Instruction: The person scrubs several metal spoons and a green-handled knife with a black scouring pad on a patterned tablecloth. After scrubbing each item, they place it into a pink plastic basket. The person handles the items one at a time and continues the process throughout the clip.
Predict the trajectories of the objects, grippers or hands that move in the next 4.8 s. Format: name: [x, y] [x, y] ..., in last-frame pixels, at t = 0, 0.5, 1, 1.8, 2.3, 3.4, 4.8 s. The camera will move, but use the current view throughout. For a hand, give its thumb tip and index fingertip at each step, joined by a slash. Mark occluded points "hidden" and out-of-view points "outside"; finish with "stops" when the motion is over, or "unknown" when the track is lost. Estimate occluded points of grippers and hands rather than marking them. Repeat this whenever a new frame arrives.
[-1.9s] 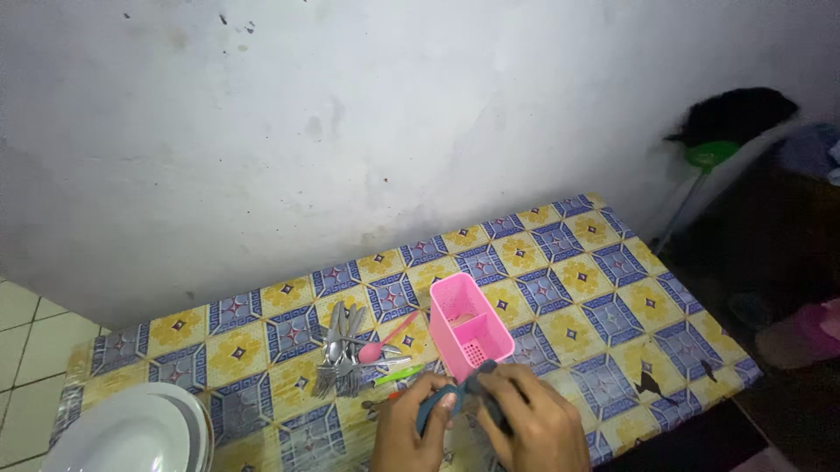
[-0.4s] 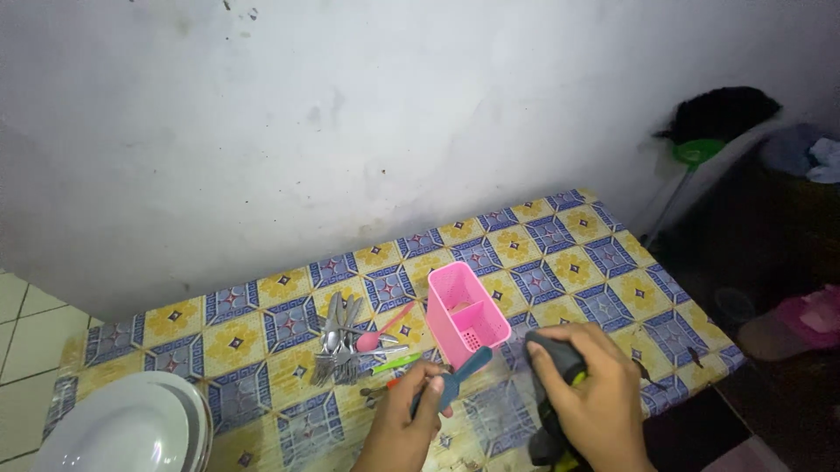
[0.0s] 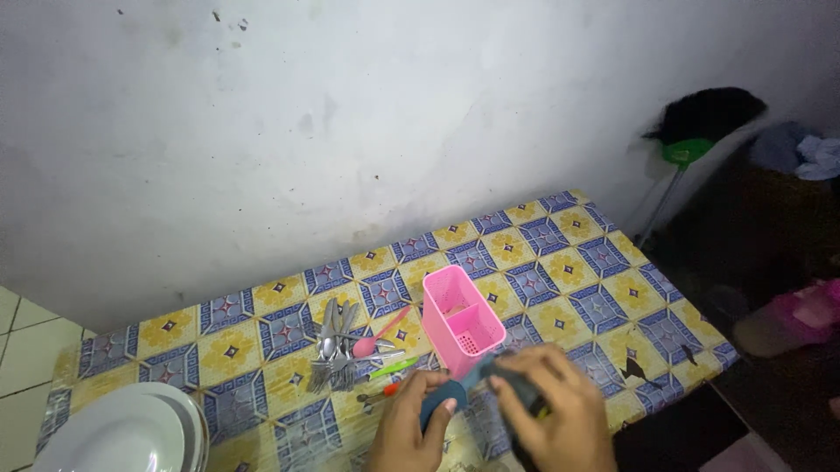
dark blue plastic spoon: [459, 387] [467, 381] [471, 389] [468, 404] [473, 401] [443, 297] [452, 301]
black scouring cloth: [520, 396] [514, 394] [509, 388] [503, 400] [509, 400] [551, 331] [508, 290]
left hand: [445, 409]/[448, 386] [444, 412]/[448, 386] [453, 413]/[458, 392] [456, 414]/[460, 395] [460, 417]/[462, 403] [443, 296]/[446, 280] [449, 295]/[451, 288]
right hand: [498, 385]/[500, 368] [498, 393]/[501, 375] [497, 387]/[501, 366] [487, 404]/[485, 385] [500, 398]/[500, 388] [529, 319]/[532, 305] [493, 292]/[486, 260]

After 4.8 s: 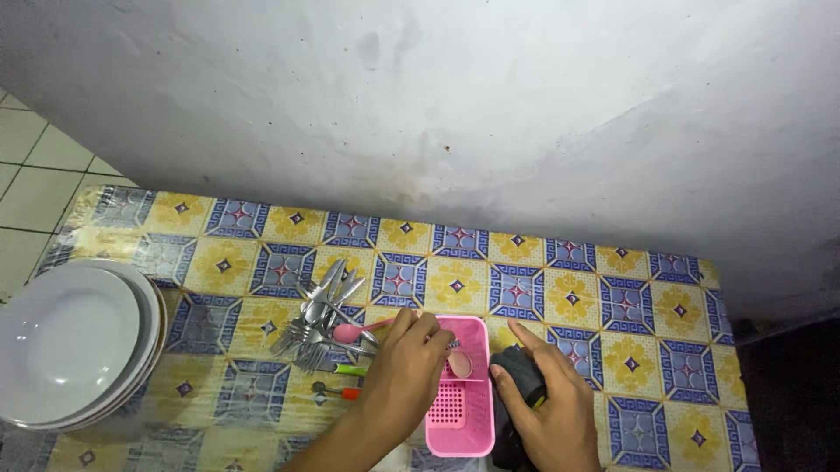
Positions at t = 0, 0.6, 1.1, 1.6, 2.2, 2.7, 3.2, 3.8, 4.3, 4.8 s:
black scouring cloth: [517, 388] [518, 392] [519, 394] [520, 411] outside outside outside outside [361, 468] outside
orange-handled metal scoop spoon: [352, 393] [352, 393] [352, 393] [352, 393] [352, 393] [352, 393] [355, 405] [361, 396] [336, 423] [323, 436]
left hand: [445, 352]/[453, 345] [459, 352]/[452, 347] [468, 364]/[449, 361] [459, 368]/[456, 364] [342, 459]/[364, 427] [296, 434]/[312, 407] [333, 420]/[344, 397] [329, 402]/[343, 392] [318, 421]/[332, 412] [329, 457]/[337, 441]
right hand: [498, 379]/[513, 333] [502, 378]/[516, 341] [501, 390]/[518, 349] [500, 404]/[524, 364] outside/[484, 456] outside outside/[362, 461] outside/[374, 443] [352, 460]/[379, 410] [358, 465]/[374, 438]

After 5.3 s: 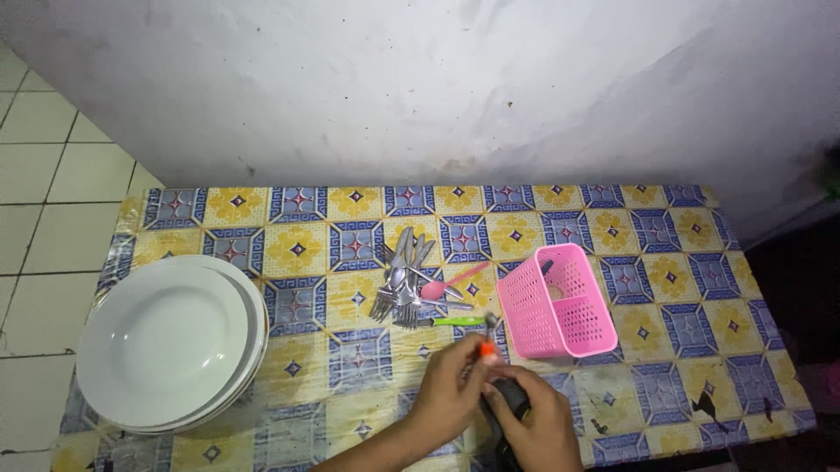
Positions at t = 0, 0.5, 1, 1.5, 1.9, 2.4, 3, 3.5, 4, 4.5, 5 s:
black scouring cloth: [508, 404] [547, 411] [543, 433] [566, 457] [558, 450] [554, 438] [544, 443] [556, 443] [546, 433] [538, 446] [595, 433]
orange-handled metal scoop spoon: [487, 353] [474, 375] [473, 396] [470, 431] [489, 442] [493, 427] [501, 429] [507, 435] [493, 431] [498, 420] [498, 415]
left hand: [492, 365]/[499, 356] [479, 384]/[480, 391] [477, 405]/[478, 420] [480, 409]/[490, 428] [493, 431]/[500, 450] [493, 423]/[491, 438] [497, 425]/[493, 445] [504, 432]/[503, 449] [488, 436]/[488, 446] [499, 431]/[492, 428] [497, 422]/[490, 427]
right hand: [490, 397]/[494, 375] [523, 401]/[547, 380] [539, 414]/[556, 387] [559, 435]/[569, 419] [535, 439]/[547, 417] [533, 446]/[582, 396] [511, 445]/[538, 406] [544, 442]/[558, 418] [530, 447]/[532, 413] [531, 431]/[532, 409] [541, 443]/[539, 401]

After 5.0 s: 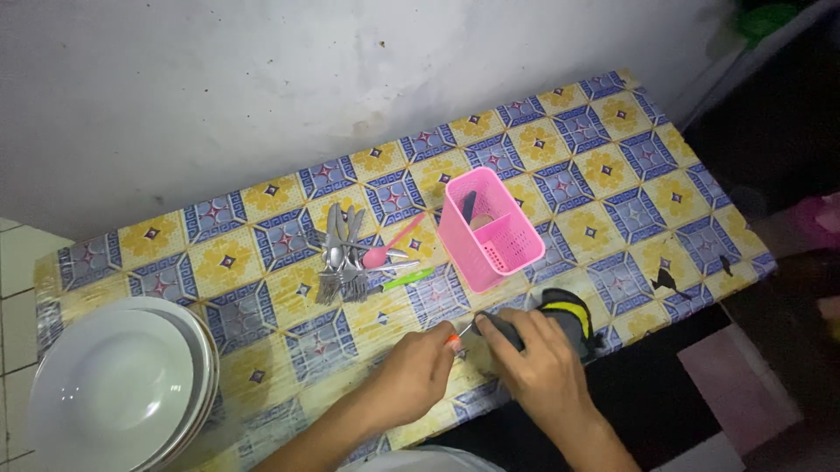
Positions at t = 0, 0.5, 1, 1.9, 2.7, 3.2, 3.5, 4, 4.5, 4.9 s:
black scouring cloth: [538, 328] [507, 333] [487, 358] [532, 354] [537, 366] [546, 388] [596, 383] [623, 412] [642, 404] [670, 395]
orange-handled metal scoop spoon: [450, 342] [450, 332] [459, 332] [484, 341] [486, 352] [502, 365] [517, 376] [567, 388] [582, 378] [613, 375]
left hand: [450, 349]/[448, 356] [450, 340]/[443, 343] [456, 342]/[455, 341] [488, 348]/[485, 352] [486, 361]/[485, 368] [508, 374]/[501, 383] [523, 382]/[517, 396] [567, 396]/[569, 411] [583, 387]/[583, 403] [613, 385]/[610, 395]
right hand: [496, 353]/[481, 317] [488, 344]/[484, 316] [491, 332]/[493, 316] [521, 343]/[522, 323] [522, 361]/[526, 335] [544, 360]/[549, 343] [568, 390]/[569, 362] [611, 400]/[617, 376] [624, 392]/[636, 366] [657, 386]/[673, 364]

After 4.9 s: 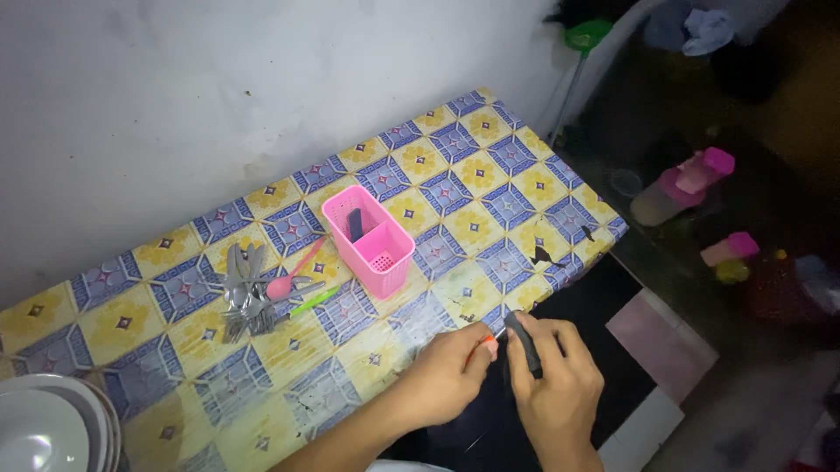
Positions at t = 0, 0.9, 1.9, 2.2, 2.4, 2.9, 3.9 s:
black scouring cloth: [524, 347] [568, 384] [613, 369] [615, 370] [582, 343] [560, 366] [592, 408]
orange-handled metal scoop spoon: [484, 344] [517, 379] [549, 344] [524, 340] [529, 347] [515, 360] [505, 385]
left hand: [484, 352]/[486, 362] [522, 387]/[514, 396] [560, 351]/[552, 345] [535, 353]/[534, 331] [533, 355]/[542, 347] [520, 369]/[534, 355] [520, 398]/[529, 379]
right hand: [514, 342]/[520, 320] [557, 386]/[555, 358] [604, 360]/[613, 335] [619, 354]/[621, 339] [566, 339]/[577, 315] [573, 338]/[566, 336] [598, 392]/[604, 375]

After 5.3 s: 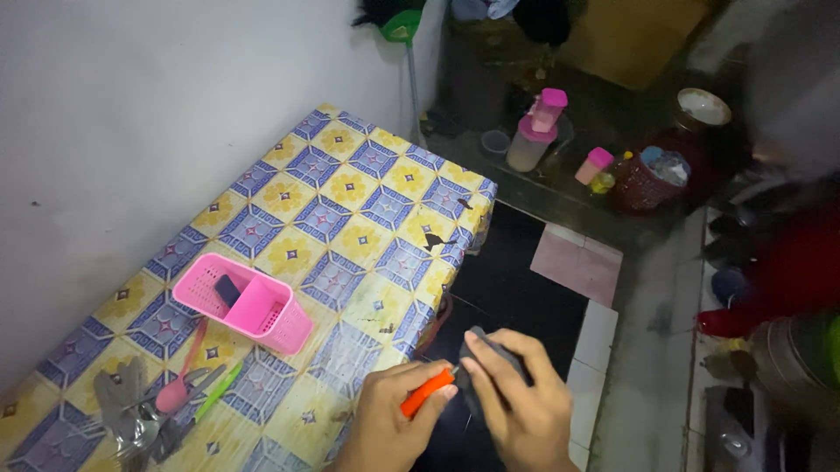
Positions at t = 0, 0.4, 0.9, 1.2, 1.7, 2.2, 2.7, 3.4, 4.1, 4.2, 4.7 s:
black scouring cloth: [491, 366] [481, 392] [490, 381] [496, 375] [501, 380] [494, 390] [470, 387] [471, 358] [430, 277] [429, 269] [411, 255]
orange-handled metal scoop spoon: [427, 392] [430, 400] [441, 391] [451, 389] [450, 395] [442, 407] [438, 405] [415, 367] [406, 316] [408, 307] [381, 297]
left hand: [446, 396]/[448, 374] [445, 408]/[459, 401] [452, 402]/[465, 402] [466, 392]/[476, 395] [467, 399]/[475, 400] [457, 410]/[462, 404] [450, 409]/[447, 416] [423, 374]/[439, 370] [414, 312]/[424, 316] [415, 302]/[423, 297] [380, 285]/[361, 267]
right hand: [469, 368]/[473, 339] [482, 350]/[472, 348] [485, 361]/[487, 341] [493, 349]/[493, 333] [486, 369]/[489, 346] [481, 385]/[488, 360] [468, 368]/[470, 352] [491, 317]/[487, 318] [417, 254]/[414, 246] [414, 241]/[411, 239] [396, 249]/[389, 219]

